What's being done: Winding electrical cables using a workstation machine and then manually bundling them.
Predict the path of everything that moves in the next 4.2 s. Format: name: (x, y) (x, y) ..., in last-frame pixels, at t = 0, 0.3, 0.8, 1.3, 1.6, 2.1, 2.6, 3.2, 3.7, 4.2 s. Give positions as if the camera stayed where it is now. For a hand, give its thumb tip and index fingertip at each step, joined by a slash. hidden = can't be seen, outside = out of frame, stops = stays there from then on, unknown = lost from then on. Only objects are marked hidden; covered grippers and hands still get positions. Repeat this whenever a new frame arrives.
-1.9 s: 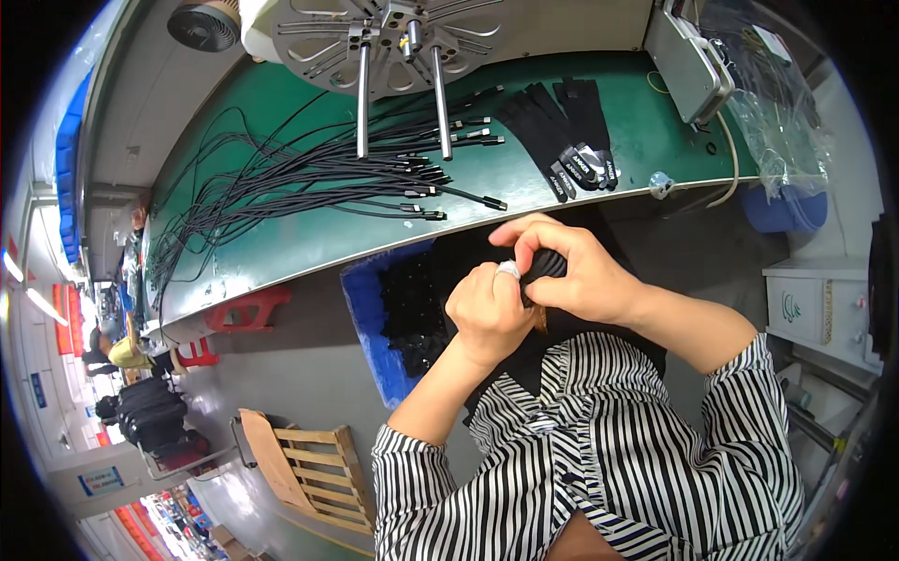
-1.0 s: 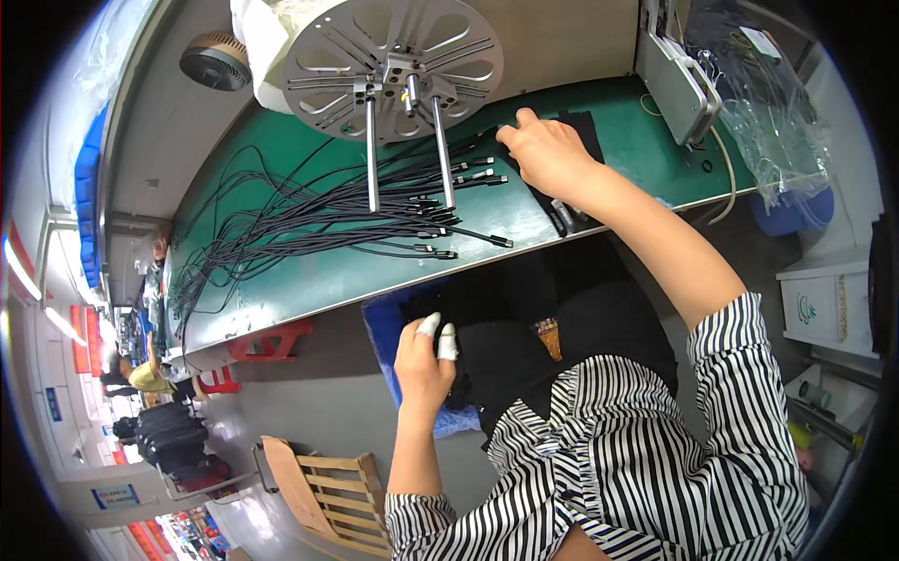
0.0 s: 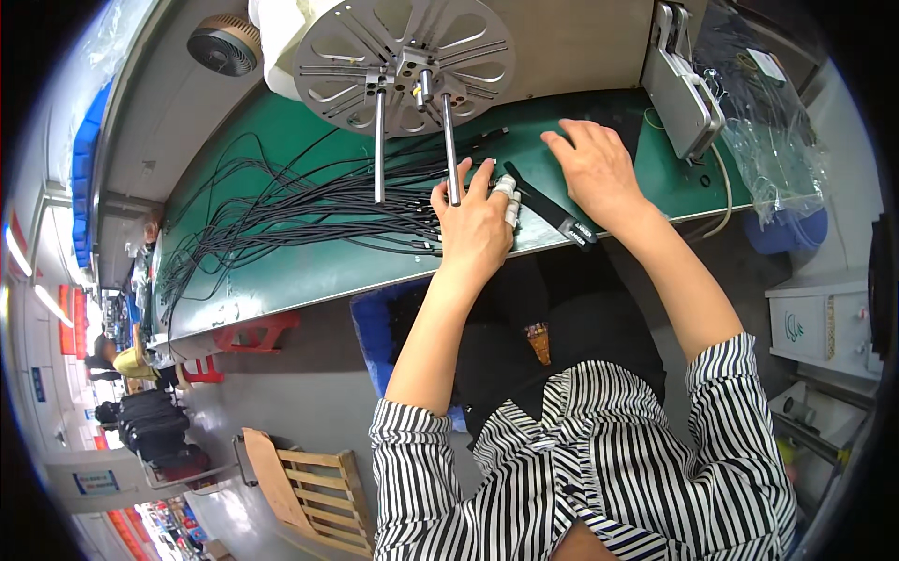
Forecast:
black cable: hidden hidden hidden (379, 242) (363, 250) (343, 282) (343, 284) (337, 282) (389, 103) (427, 121)
black velcro strap: (556, 216) (565, 229) (702, 171) (580, 241) (514, 268) (509, 266) (506, 268) (497, 277) hidden hidden
black velcro strap: (528, 194) (524, 200) (518, 212) (521, 197) stops
left hand: (509, 199)/(506, 182) (509, 202)/(504, 190) (512, 199)/(508, 175) (451, 261)/(446, 246) (438, 268)/(428, 261) (482, 289)/(482, 271) (486, 289)/(477, 270) (471, 295)/(482, 261) (357, 140)/(356, 127) (371, 194)/(369, 182)
right hand: (568, 154)/(555, 136) (521, 174)/(529, 162) (666, 189)/(687, 162) (584, 247)/(580, 230) (522, 268)/(515, 263) (515, 276)/(510, 261) (515, 275)/(515, 259) (500, 286)/(515, 263) (449, 96)/(472, 94) (548, 131)/(549, 128)

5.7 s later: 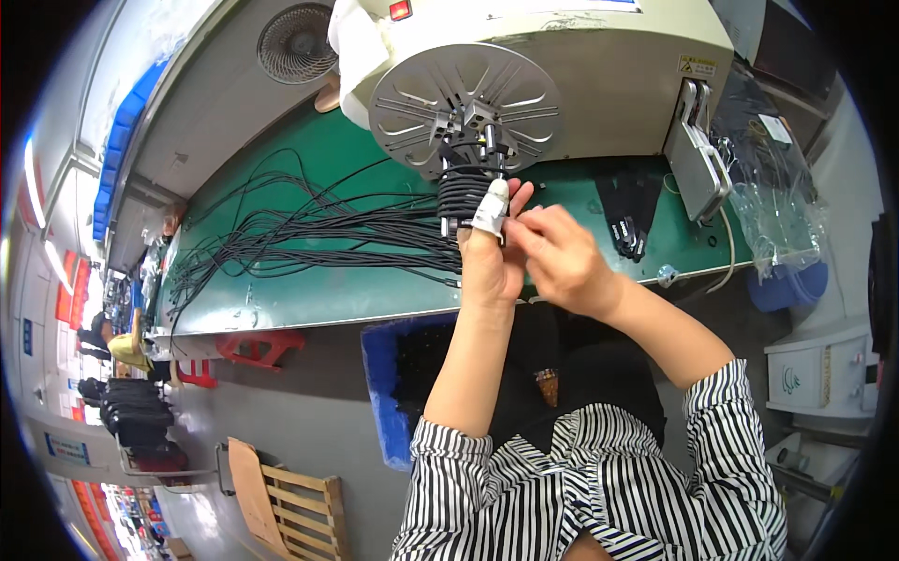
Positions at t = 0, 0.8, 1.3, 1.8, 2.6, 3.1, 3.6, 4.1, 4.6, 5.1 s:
black cable: (466, 194) (466, 239) (522, 329) (526, 351) (587, 439) (567, 387) (548, 349) (532, 393) (515, 386) (546, 336)
black velcro strap: hidden hidden hidden hidden hidden hidden hidden hidden (560, 399) (544, 363)
left hand: (489, 199)/(506, 188) (491, 233)/(499, 227) (561, 351)/(558, 305) (558, 374)/(555, 355) (598, 476)/(613, 434) (593, 421)/(595, 397) (548, 373)/(538, 366) (570, 413)/(563, 391) (538, 398)/(536, 383) (542, 357)/(522, 350)
right hand: (534, 246)/(514, 220) (537, 250)/(532, 242) (542, 338)/(527, 308) (561, 363)/(538, 314) (566, 430)/(589, 422) (543, 400)/(556, 376) (569, 401)/(563, 389) (560, 383)/(561, 372) (573, 410)/(601, 403) (533, 368)/(551, 363)

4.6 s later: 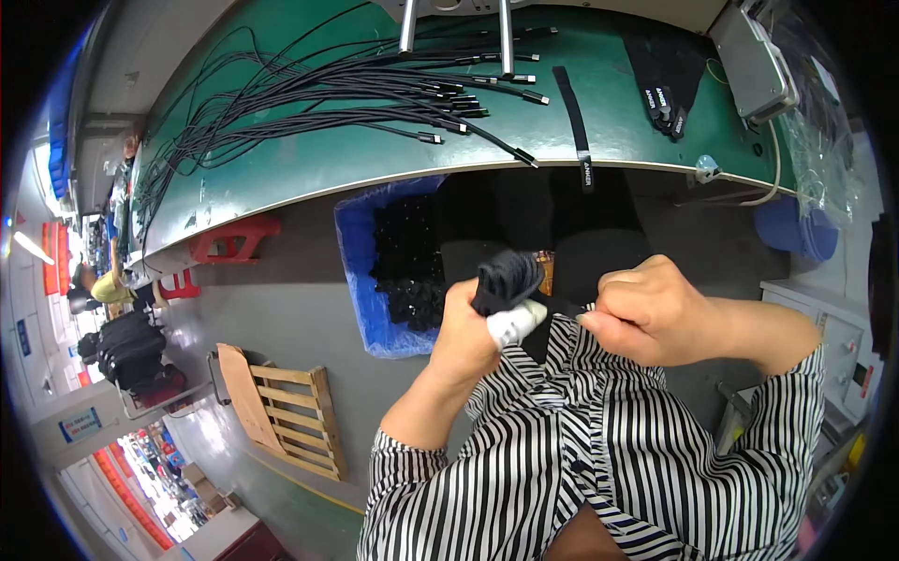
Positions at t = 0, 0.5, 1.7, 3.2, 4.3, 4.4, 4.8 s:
black cable: (506, 282) (548, 217) (558, 253) hidden hidden hidden hidden
black cable: hidden hidden hidden (565, 155) (545, 98) (462, 63) outside
black velcro strap: (566, 307) (545, 252) hidden hidden hidden hidden hidden
black velcro strap: (576, 125) (576, 125) (576, 125) (587, 143) (563, 107) (462, 115) outside
left hand: (535, 300)/(534, 279) (540, 242)/(514, 231) (569, 279)/(558, 258) (553, 179)/(548, 142) (478, 126)/(514, 78) (421, 52)/(458, 5) (389, 42)/(388, 36)
right hand: (583, 325)/(620, 322) (531, 260)/(555, 255) (541, 232)/(528, 195) (595, 151)/(588, 132) (567, 114)/(591, 95) (549, 46)/(566, 31) outside

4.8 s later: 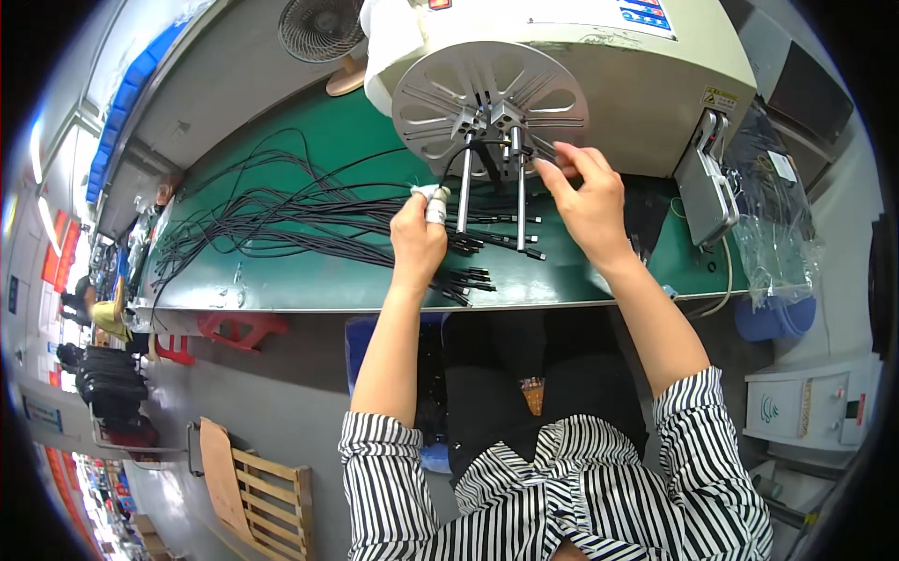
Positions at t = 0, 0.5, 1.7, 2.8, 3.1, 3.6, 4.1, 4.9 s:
black cable: (464, 151) (489, 159) (492, 192) (554, 401) (581, 452) (568, 464) (501, 365) (529, 456)
left hand: (436, 194)/(435, 188) (438, 233)/(435, 230) (515, 223)/(491, 194) (573, 426)/(578, 401) (595, 465)/(604, 448) (602, 481)/(608, 458) (535, 380)/(531, 372) (554, 479)/(549, 463)
right hand: (542, 167)/(554, 155) (574, 230)/(576, 221) (537, 253)/(523, 216) (552, 447)/(538, 375) (548, 465)/(564, 440) (539, 480)/(551, 455) (529, 375)/(528, 366) (551, 447)/(554, 438)

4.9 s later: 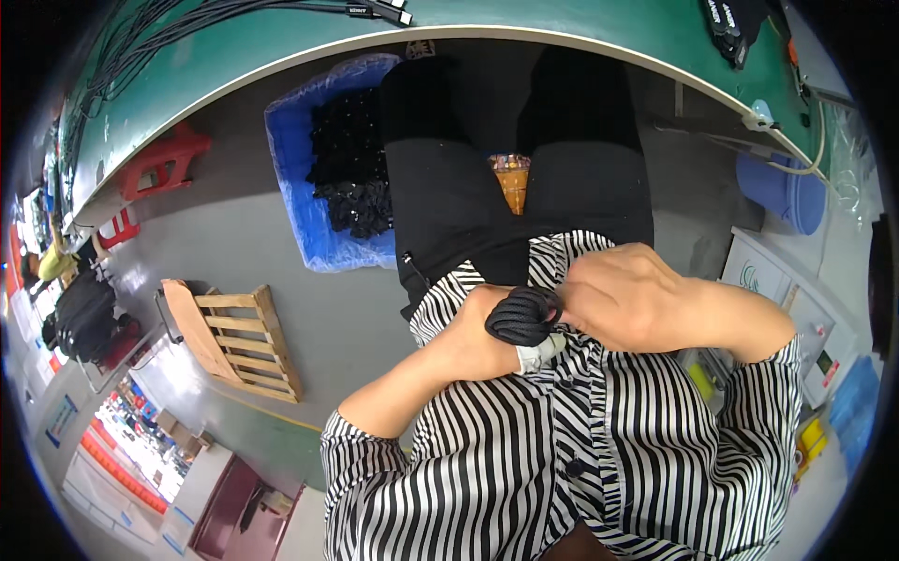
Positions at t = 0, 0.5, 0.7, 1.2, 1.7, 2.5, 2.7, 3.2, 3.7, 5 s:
black cable: (523, 316) (523, 319) (522, 269) (560, 208) (569, 214) (422, 197) hidden hidden hidden hidden
black velcro strap: hidden (574, 350) (551, 309) hidden hidden hidden hidden hidden hidden hidden
black velcro strap: hidden hidden hidden hidden hidden hidden hidden hidden outside (683, 28)
pile of black velcro straps: (733, 28) (733, 28) (733, 28) (733, 28) (733, 28) (733, 28) (733, 28) outside outside hidden
left hand: (556, 350)/(549, 321) (545, 355)/(538, 337) (533, 293)/(522, 277) (544, 235)/(515, 223) (525, 229)/(521, 226) (440, 207)/(433, 199) (332, 203)/(354, 206) (498, 78)/(522, 36) (653, 3)/(705, 1) outside
right hand: (563, 315)/(570, 301) (583, 362)/(616, 366) (556, 335)/(587, 340) (558, 260)/(574, 244) (556, 234)/(561, 214) (539, 201)/(558, 131) (688, 25)/(710, 0) (686, 18)/outside outside (721, 18)/outside

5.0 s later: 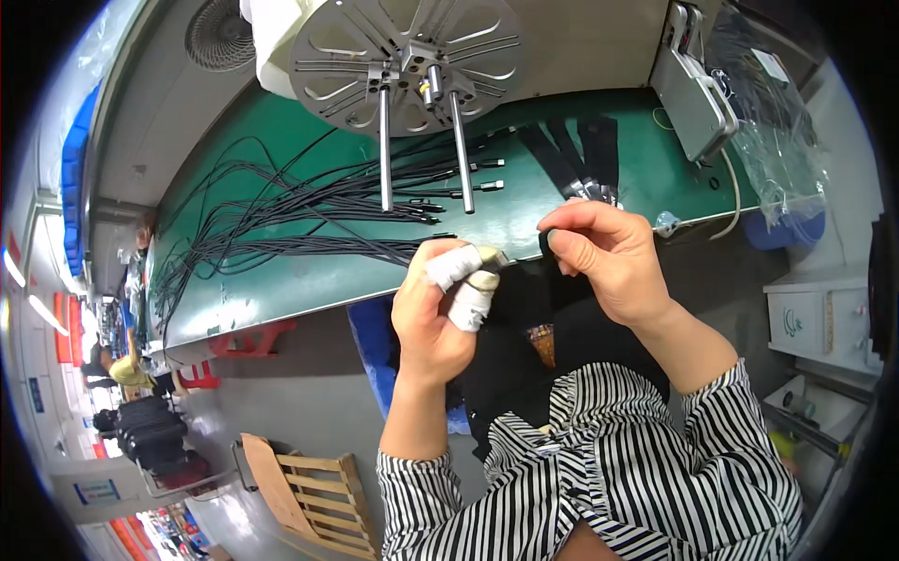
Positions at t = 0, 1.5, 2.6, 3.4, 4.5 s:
black cable: (508, 262) (404, 121) (442, 148) (431, 156) (435, 155)
black velcro strap: (548, 250) (430, 108) hidden hidden hidden
left hand: (482, 273)/(484, 253) (389, 169)/(385, 154) (379, 237)/(381, 214) (482, 158)/(465, 133) (478, 151)/(477, 131)
right hand: (555, 238)/(541, 229) (495, 106)/(516, 117) (575, 193)/(581, 202) (518, 197)/(501, 176) (486, 121)/(486, 120)

